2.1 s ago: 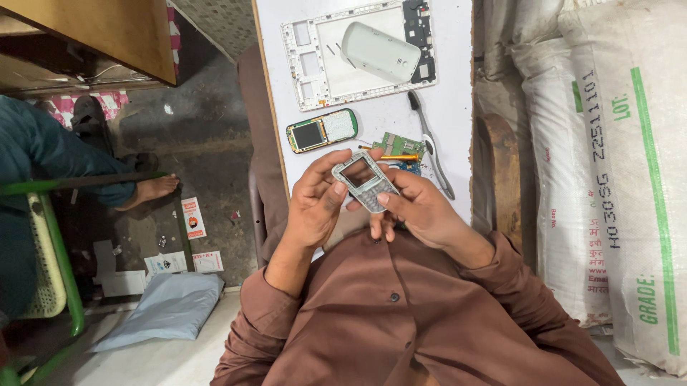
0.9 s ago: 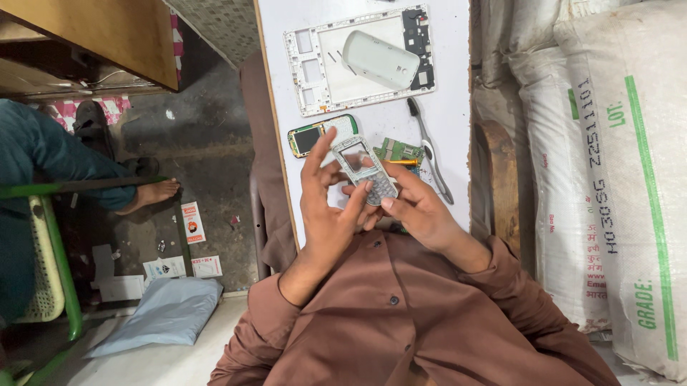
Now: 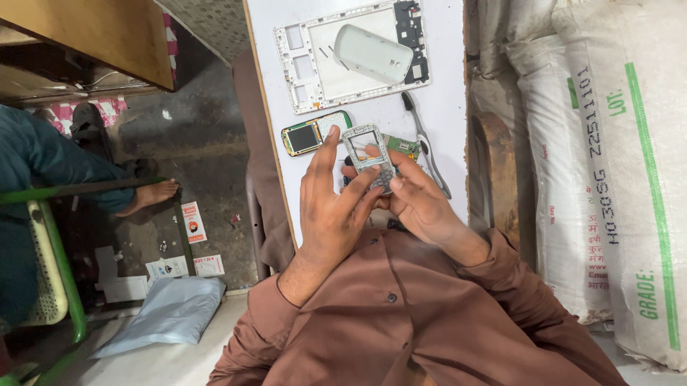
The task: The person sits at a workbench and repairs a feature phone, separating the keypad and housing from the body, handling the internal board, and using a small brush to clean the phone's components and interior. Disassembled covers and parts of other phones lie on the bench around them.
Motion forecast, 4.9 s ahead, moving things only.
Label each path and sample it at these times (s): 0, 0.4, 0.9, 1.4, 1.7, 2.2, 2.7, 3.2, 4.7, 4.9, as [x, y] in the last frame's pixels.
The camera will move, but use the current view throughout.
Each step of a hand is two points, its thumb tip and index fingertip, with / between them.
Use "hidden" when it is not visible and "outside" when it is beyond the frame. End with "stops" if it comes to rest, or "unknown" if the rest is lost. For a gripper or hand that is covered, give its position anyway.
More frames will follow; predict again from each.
white phone front housing with keypad: [370, 161] [377, 153] [379, 133] [385, 130] [383, 133] [387, 133] [388, 134] [390, 133] [412, 127] [410, 128]
left hand: [380, 193]/[375, 168] [380, 185]/[376, 167] [380, 167]/[380, 148] [385, 166]/[383, 152] [384, 170]/[383, 152] [384, 170]/[384, 153] [380, 175]/[384, 154] [387, 177]/[389, 154] [312, 143]/[289, 111] [311, 143]/[291, 114]
right hand: [396, 178]/[370, 150] [385, 172]/[379, 146] [392, 141]/[381, 123] [394, 139]/[383, 117] [390, 139]/[376, 125] [388, 144]/[374, 132] [391, 145]/[377, 136] [393, 143]/[382, 130] [437, 122]/[402, 111] [436, 123]/[400, 111]

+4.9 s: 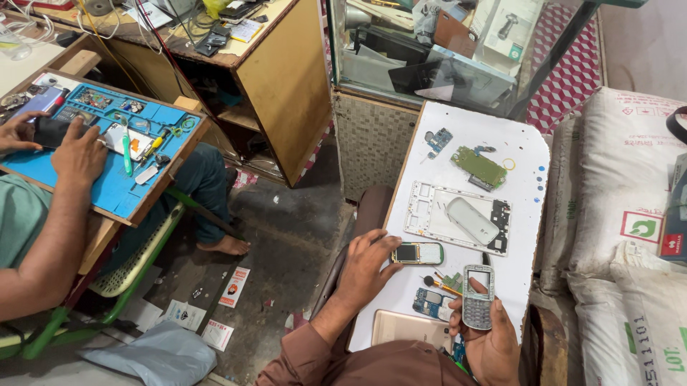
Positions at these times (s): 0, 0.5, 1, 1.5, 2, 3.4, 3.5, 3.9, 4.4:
white phone front housing with keypad: [478, 297] [489, 294] [500, 286] [474, 289] [444, 279] [441, 294] stops
green-edged feature phone body with screen: [416, 253] [417, 247] [427, 262] [433, 284] [437, 274] [434, 284] stops
left hand: [400, 268]/[398, 242] [398, 261]/[394, 232] [410, 250]/[412, 228] [422, 274]/[428, 252] [438, 273]/[444, 249] [436, 300]/[437, 265] [437, 302]/[437, 264] [436, 298]/[437, 263] [434, 295]/[437, 262]
right hand: [501, 301]/[472, 281] [509, 302]/[486, 278] [513, 300]/[500, 269] [461, 308]/[476, 281] [438, 300]/[450, 273] [435, 318]/[447, 288] [438, 317]/[448, 289] stops

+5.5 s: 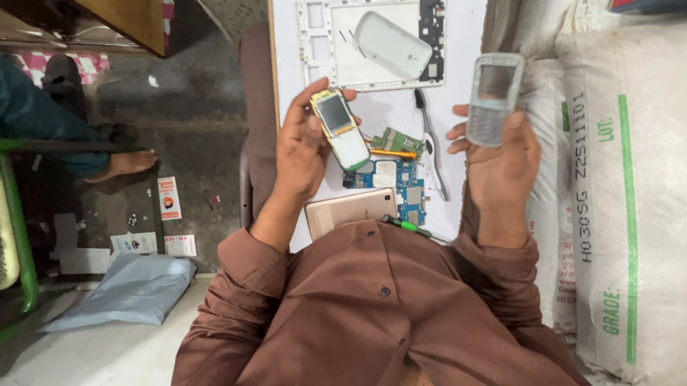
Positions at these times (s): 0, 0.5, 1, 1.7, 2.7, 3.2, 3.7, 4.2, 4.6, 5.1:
white phone front housing with keypad: [494, 100] [469, 110] [458, 118] [450, 136] [443, 122] stops
green-edged feature phone body with screen: [340, 129] [329, 133] [335, 134] [338, 137] [319, 132] [323, 131] [319, 130] [325, 133] [327, 131] [330, 130]
left hand: [316, 118]/[326, 83] [302, 119]/[316, 81] [312, 118]/[325, 85] [315, 124]/[327, 89] [291, 116]/[308, 88] [296, 117]/[309, 88] [289, 116]/[307, 88] [298, 117]/[315, 87] [301, 116]/[319, 82] [303, 117]/[322, 83]
right hand: [517, 119]/[481, 99] [482, 114]/[479, 99] [452, 128]/[479, 94] [449, 141]/[473, 114] [446, 192]/[453, 175] [408, 236]/[407, 217] [407, 232]/[410, 209] [399, 175]/[400, 154] [399, 167]/[399, 156] [426, 165]/[430, 157]

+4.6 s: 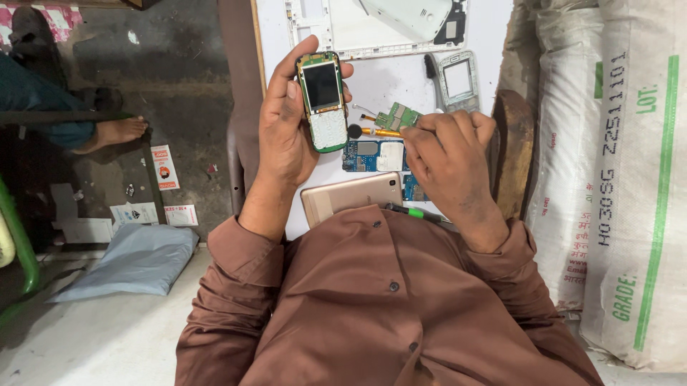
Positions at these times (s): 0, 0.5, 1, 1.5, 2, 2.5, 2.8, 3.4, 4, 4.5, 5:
white phone front housing with keypad: [459, 86] [459, 86] [459, 86] [459, 86] [459, 86] [459, 88] [462, 92] [485, 87] [486, 100] [403, 123] [375, 122]
green-edged feature phone body with screen: [323, 103] [326, 102] [322, 104] [321, 107] [324, 108] [326, 107] [326, 109] [326, 110] [336, 115] [356, 120] [364, 112]
orange precision screwdriver with black cap: [381, 133] [410, 133] [493, 130] [476, 117] [408, 113] [397, 130] stops
left hand: [290, 87]/[312, 41] [293, 88]/[316, 43] [290, 88]/[313, 45] [291, 91]/[315, 50] [294, 93]/[319, 55] [298, 93]/[320, 56] [299, 93]/[322, 58] [299, 95]/[321, 60] [317, 113]/[325, 61] [355, 126]/[341, 73] [369, 129]/[355, 77]
right hand: [406, 143]/[406, 131] [437, 142]/[443, 133] [533, 135]/[524, 134] [500, 141]/[507, 136] [422, 138]/[432, 136] [449, 111]/[465, 82] [444, 114]/[463, 84] [483, 106]/[488, 94] [521, 106]/[493, 102] [429, 116]/[422, 101] [389, 129]/[386, 94]

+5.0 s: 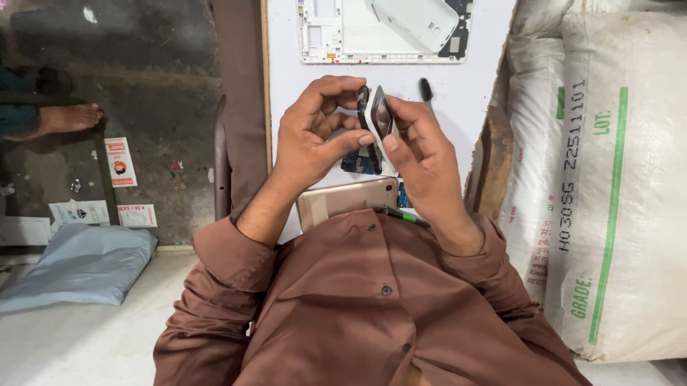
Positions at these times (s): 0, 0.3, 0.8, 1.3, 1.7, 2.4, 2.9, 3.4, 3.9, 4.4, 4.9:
white phone front housing with keypad: [381, 129] [380, 124] [389, 135] [419, 189] [427, 204] [409, 165] [392, 147] [405, 170] [399, 179] [401, 172] [392, 144]
green-edged feature phone body with screen: [365, 118] [367, 116] [380, 136] [410, 190] [420, 204] [410, 172] [394, 167] [406, 176] [401, 185] [402, 179] [388, 164]
left hand: [369, 135]/[358, 83] [370, 135]/[361, 83] [389, 164]/[382, 103] [415, 219]/[423, 163] [425, 223]/[435, 172] [420, 183]/[425, 159] [397, 161]/[401, 144] [383, 179]/[390, 155] [398, 189]/[400, 172] [385, 183]/[389, 165] [364, 151]/[365, 131]
right hand: [390, 137]/[386, 103] [377, 145]/[381, 98] [384, 163]/[392, 116] [407, 187]/[417, 150] [411, 196]/[417, 164] [414, 183]/[407, 167] [404, 185]/[402, 156] [428, 192]/[432, 164] [427, 192]/[428, 174] [433, 191]/[426, 167] [413, 190]/[428, 154]

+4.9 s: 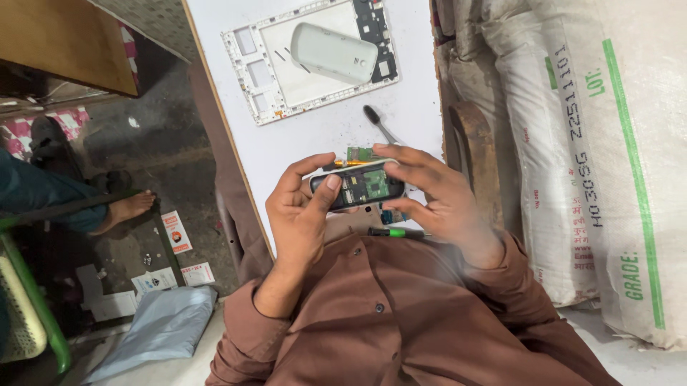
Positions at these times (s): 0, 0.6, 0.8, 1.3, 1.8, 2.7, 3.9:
white phone front housing with keypad: [360, 166] [386, 209] [387, 214] [382, 225] [385, 225] [412, 241] [373, 104]
green-edged feature phone body with screen: [359, 186] [379, 195] [385, 204] [377, 216] [383, 217] [404, 228] [371, 110]
left hand: [335, 180]/[334, 161] [380, 225]/[370, 193] [380, 228]/[369, 204] [384, 240]/[368, 205] [387, 245]/[373, 212] [402, 269]/[395, 233] [347, 109]/[346, 92]
right hand: [388, 204]/[387, 168] [402, 211]/[404, 190] [400, 213]/[403, 197] [396, 229]/[396, 206] [404, 224]/[402, 207] [428, 217]/[418, 208] [409, 101]/[404, 81]

